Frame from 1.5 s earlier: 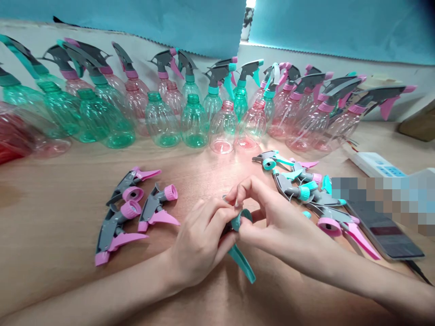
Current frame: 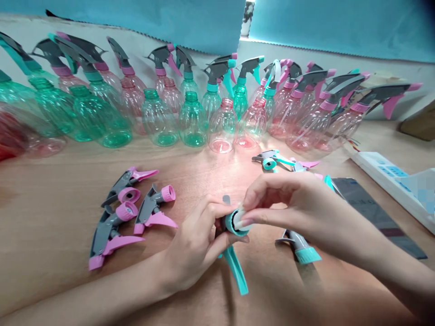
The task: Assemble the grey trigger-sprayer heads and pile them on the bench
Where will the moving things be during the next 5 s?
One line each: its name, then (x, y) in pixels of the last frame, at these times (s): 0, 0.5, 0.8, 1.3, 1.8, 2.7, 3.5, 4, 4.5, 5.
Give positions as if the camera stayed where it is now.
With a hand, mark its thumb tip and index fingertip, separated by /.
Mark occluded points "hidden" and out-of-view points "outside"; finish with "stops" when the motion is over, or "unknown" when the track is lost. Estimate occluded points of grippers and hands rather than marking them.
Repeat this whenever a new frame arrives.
grey sprayer head with teal trigger: (231, 234) (231, 232) (232, 233) (232, 234) (229, 229) (227, 226) (221, 239) (117, 193) (164, 168) (165, 170)
white ring gasket: (239, 219) (238, 220) (238, 222) (239, 223) (237, 217) (235, 214) (232, 214) hidden hidden hidden
left hand: (242, 231)/(241, 216) (242, 230)/(241, 211) (240, 230)/(240, 212) (244, 233)/(241, 216) (242, 229)/(239, 215) (236, 225)/(242, 214) (237, 228)/(238, 206) (136, 171)/(140, 173) (181, 170)/(180, 162) (206, 168)/(210, 165)
right hand: (244, 221)/(248, 218) (255, 209)/(250, 205) (256, 216)/(237, 173) (261, 228)/(236, 167) (254, 224)/(230, 168) (248, 218)/(227, 189) (249, 220)/(240, 210) (240, 220)/(235, 212) (240, 211)/(237, 203) (271, 189)/(265, 175)

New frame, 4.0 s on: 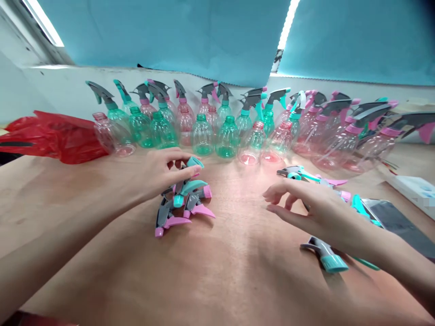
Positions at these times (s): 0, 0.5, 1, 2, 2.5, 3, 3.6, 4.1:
grey sprayer head with teal trigger: (186, 179) (207, 169) (208, 170) stops
grey sprayer head with teal trigger: (292, 172) (292, 172) (292, 172) (271, 199) (256, 216) (258, 214) (259, 216) (260, 212)
left hand: (201, 166)/(199, 168) (220, 171)/(219, 166) (241, 171)/(243, 170) (279, 214)/(265, 206) (261, 230)/(264, 220) (264, 235)/(265, 222) (265, 241)/(264, 231) (258, 229)/(264, 223)
right hand: (272, 209)/(268, 204) (271, 205)/(268, 200) (299, 188)/(294, 178) (306, 203)/(295, 193) (285, 228)/(279, 230) (272, 230)/(274, 217) (271, 230)/(279, 222) (265, 233)/(276, 219)

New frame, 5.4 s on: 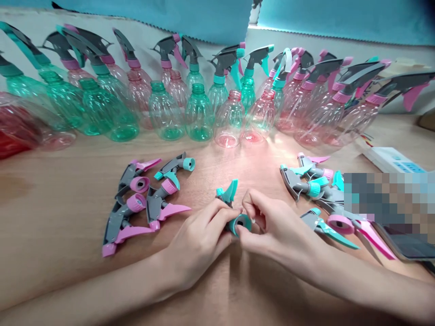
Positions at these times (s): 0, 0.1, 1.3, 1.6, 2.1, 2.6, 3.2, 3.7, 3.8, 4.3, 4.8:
grey sprayer head with teal trigger: (231, 216) (230, 214) (234, 226) (233, 226) (225, 211) (226, 210) (227, 208) (222, 209) (222, 208) (221, 208) (233, 212)
left hand: (232, 227)/(242, 220) (231, 227)/(240, 219) (240, 233)/(240, 230) (235, 231)/(236, 233) (233, 222)/(235, 214) (232, 221)/(234, 215) (232, 220)/(238, 210) (227, 220)/(258, 204) (229, 222)/(256, 204) (232, 222)/(247, 198) (239, 232)/(236, 197)
right hand: (243, 231)/(254, 224) (243, 227)/(253, 220) (253, 243)/(240, 228) (252, 238)/(242, 229) (243, 211)/(245, 210) (246, 211)/(256, 212) (247, 210)/(264, 227) (246, 207)/(259, 221) (246, 210)/(262, 221) (252, 218)/(259, 224) (247, 212)/(264, 212)

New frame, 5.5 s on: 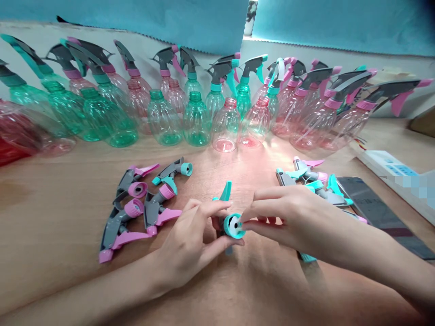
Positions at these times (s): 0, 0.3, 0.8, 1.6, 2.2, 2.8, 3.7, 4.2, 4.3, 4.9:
grey sprayer head with teal trigger: (228, 219) (227, 221) (231, 224) (226, 216) (187, 190) (152, 166) stops
grey sprayer head with teal trigger: (306, 255) (306, 255) (306, 255) (306, 255) (306, 255) (306, 255) (265, 237) (231, 236) (226, 231) (229, 229)
white ring gasket: (235, 225) (235, 228) (239, 232) (236, 218) (195, 191) (158, 167) stops
white ring gasket: hidden hidden hidden hidden hidden hidden (261, 258) (235, 248) (232, 242) (235, 239)
left hand: (235, 238)/(230, 207) (235, 241)/(231, 216) (239, 242)/(237, 220) (237, 235)/(238, 208) unknown
right hand: (247, 223)/(248, 231) (245, 228)/(241, 238) (250, 235)/(244, 241) (246, 222)/(237, 222) (245, 226)/(232, 221) (312, 207)/(294, 187) (301, 219)/(285, 199) (297, 207)/(293, 201) (293, 206)/(291, 207) (247, 241)/(250, 243)

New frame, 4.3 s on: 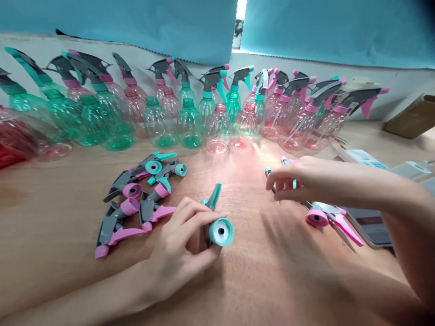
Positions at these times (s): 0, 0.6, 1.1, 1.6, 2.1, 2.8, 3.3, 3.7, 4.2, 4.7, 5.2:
grey sprayer head with teal trigger: (215, 221) (217, 220) (218, 219) (214, 217) (212, 216) (211, 218) (205, 213) (206, 213) (211, 215) stops
white ring gasket: (221, 232) (224, 230) (223, 228) (222, 227) (221, 223) (219, 218) (218, 214) (230, 186) (220, 210) (218, 214) (216, 212)
left hand: (215, 234)/(228, 219) (214, 234)/(230, 223) (217, 232)/(224, 235) (215, 232)/(222, 230) (215, 231)/(220, 229) (213, 233)/(219, 228) (213, 226)/(221, 207) (216, 226)/(221, 210) (214, 227)/(220, 210) (212, 227)/(222, 214) (216, 228)/(220, 217)
right hand: (276, 199)/(275, 200) (234, 230)/(236, 231) (240, 241)/(234, 236) (241, 241)/(236, 237) (237, 235)/(235, 232) (237, 233)/(236, 231) (230, 223)/(223, 225) (240, 202)/(258, 194) (229, 212)/(216, 206) (223, 210)/(226, 222) (227, 208)/(215, 210)

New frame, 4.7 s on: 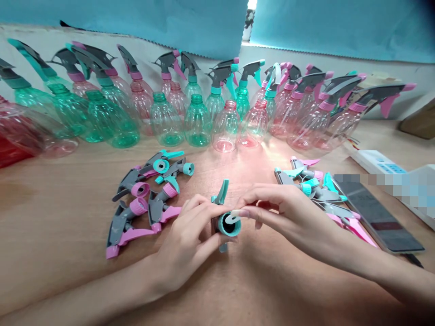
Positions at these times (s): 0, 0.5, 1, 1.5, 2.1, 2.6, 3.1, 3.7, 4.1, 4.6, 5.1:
grey sprayer head with teal trigger: (224, 217) (223, 217) (224, 217) (225, 221) (226, 228) (227, 228) (223, 219) (158, 208) (195, 208) (195, 208) (164, 212)
white ring gasket: (233, 217) (231, 215) (232, 220) (231, 227) (235, 233) (235, 232) (229, 225) hidden hidden hidden hidden
left hand: (224, 229)/(235, 216) (228, 230)/(233, 219) (225, 229)/(235, 211) (229, 234)/(237, 213) (232, 240)/(238, 226) (233, 242)/(239, 224) (233, 237)/(238, 209) (151, 236)/(158, 211) (200, 281)/(214, 280) (280, 252)/(281, 243) (233, 225)/(230, 218)
right hand: (239, 214)/(241, 226) (242, 211)/(229, 212) (248, 219)/(235, 219) (249, 225)/(237, 228) (246, 237)/(235, 234) (247, 235)/(235, 234) (244, 229)/(235, 229) (239, 243)/(229, 234) (252, 237)/(244, 237) (318, 201)/(314, 200) (297, 193)/(302, 181)

